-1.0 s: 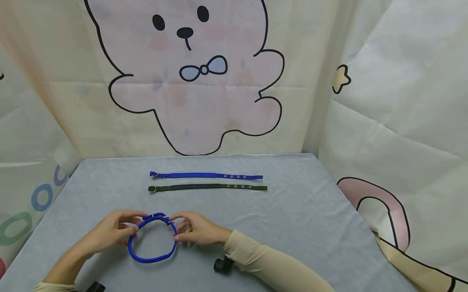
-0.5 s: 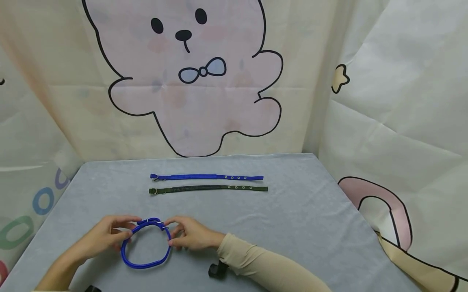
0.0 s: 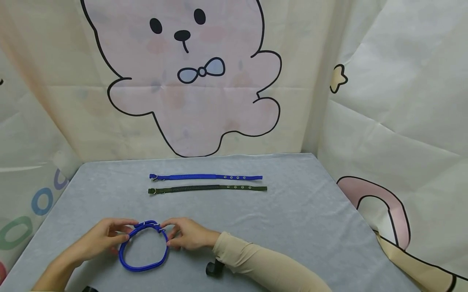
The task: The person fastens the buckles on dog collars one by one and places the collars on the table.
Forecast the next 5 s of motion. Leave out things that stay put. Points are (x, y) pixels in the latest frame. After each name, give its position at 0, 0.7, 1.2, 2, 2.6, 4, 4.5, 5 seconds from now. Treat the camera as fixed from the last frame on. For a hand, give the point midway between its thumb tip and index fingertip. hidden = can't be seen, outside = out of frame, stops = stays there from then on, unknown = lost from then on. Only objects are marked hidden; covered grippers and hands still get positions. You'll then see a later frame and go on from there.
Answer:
left hand: (135, 232) (135, 234) (133, 224) (149, 209) (164, 198) (193, 181) (190, 181) (180, 176)
right hand: (165, 239) (162, 239) (168, 233) (186, 214) (196, 210) (221, 188) (224, 187) (233, 181)

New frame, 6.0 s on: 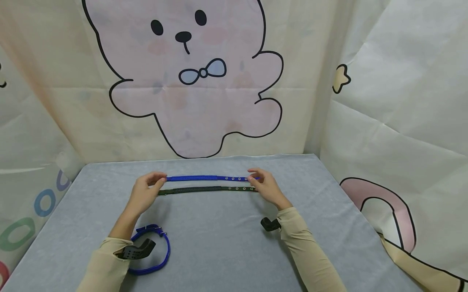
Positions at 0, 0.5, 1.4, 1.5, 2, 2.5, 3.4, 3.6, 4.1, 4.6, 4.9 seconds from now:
dark green dog collar: (209, 188) (209, 188) (209, 188) (209, 188) (209, 189) (209, 188) (209, 188) (209, 191) (210, 195) (210, 203) (211, 208)
left hand: (167, 177) (164, 179) (160, 183) (160, 184) (157, 194) (157, 197) (157, 186) (157, 184) (162, 183) (166, 182) (169, 183)
right hand: (251, 176) (256, 176) (261, 182) (262, 183) (264, 188) (267, 191) (260, 177) (260, 177) (258, 176) (256, 176) (253, 176)

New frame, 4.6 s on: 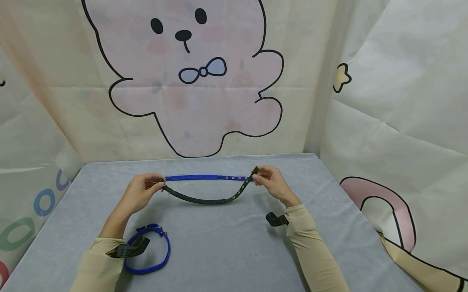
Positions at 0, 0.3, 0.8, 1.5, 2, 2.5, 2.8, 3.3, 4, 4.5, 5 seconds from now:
dark green dog collar: (211, 202) (211, 207) (213, 218) (213, 226) (213, 226) (215, 225) (215, 225) (214, 226) stops
left hand: (166, 182) (169, 182) (175, 185) (181, 191) (180, 193) (184, 189) (187, 185) (195, 192) (206, 194) (210, 195) (212, 199)
right hand: (256, 175) (254, 175) (245, 182) (242, 189) (240, 193) (235, 195) (233, 196) (226, 201) (218, 206) stops

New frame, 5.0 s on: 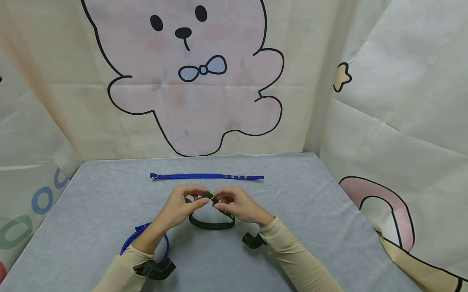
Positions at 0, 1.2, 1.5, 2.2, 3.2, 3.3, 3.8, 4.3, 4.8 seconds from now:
right hand: (215, 205) (212, 200) (214, 198) (216, 193) (223, 185) (225, 183) (225, 182) (227, 181) (220, 190)

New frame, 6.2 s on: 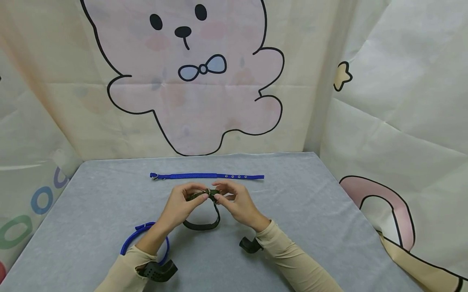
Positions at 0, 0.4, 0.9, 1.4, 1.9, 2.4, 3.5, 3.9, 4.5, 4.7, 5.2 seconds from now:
left hand: (210, 194) (213, 198) (213, 197) (216, 201) (218, 206) (217, 198) stops
right hand: (215, 191) (212, 197) (212, 197) (214, 197) (220, 190) (226, 182) (230, 179) (229, 179) (219, 187) (218, 190) (215, 194)

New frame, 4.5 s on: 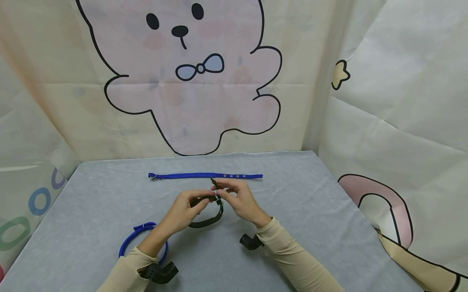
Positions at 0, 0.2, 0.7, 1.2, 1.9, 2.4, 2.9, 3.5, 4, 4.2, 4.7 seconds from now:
right hand: (217, 187) (216, 190) (213, 193) (214, 193) (216, 192) (213, 194) (214, 194) (214, 196) (213, 197) stops

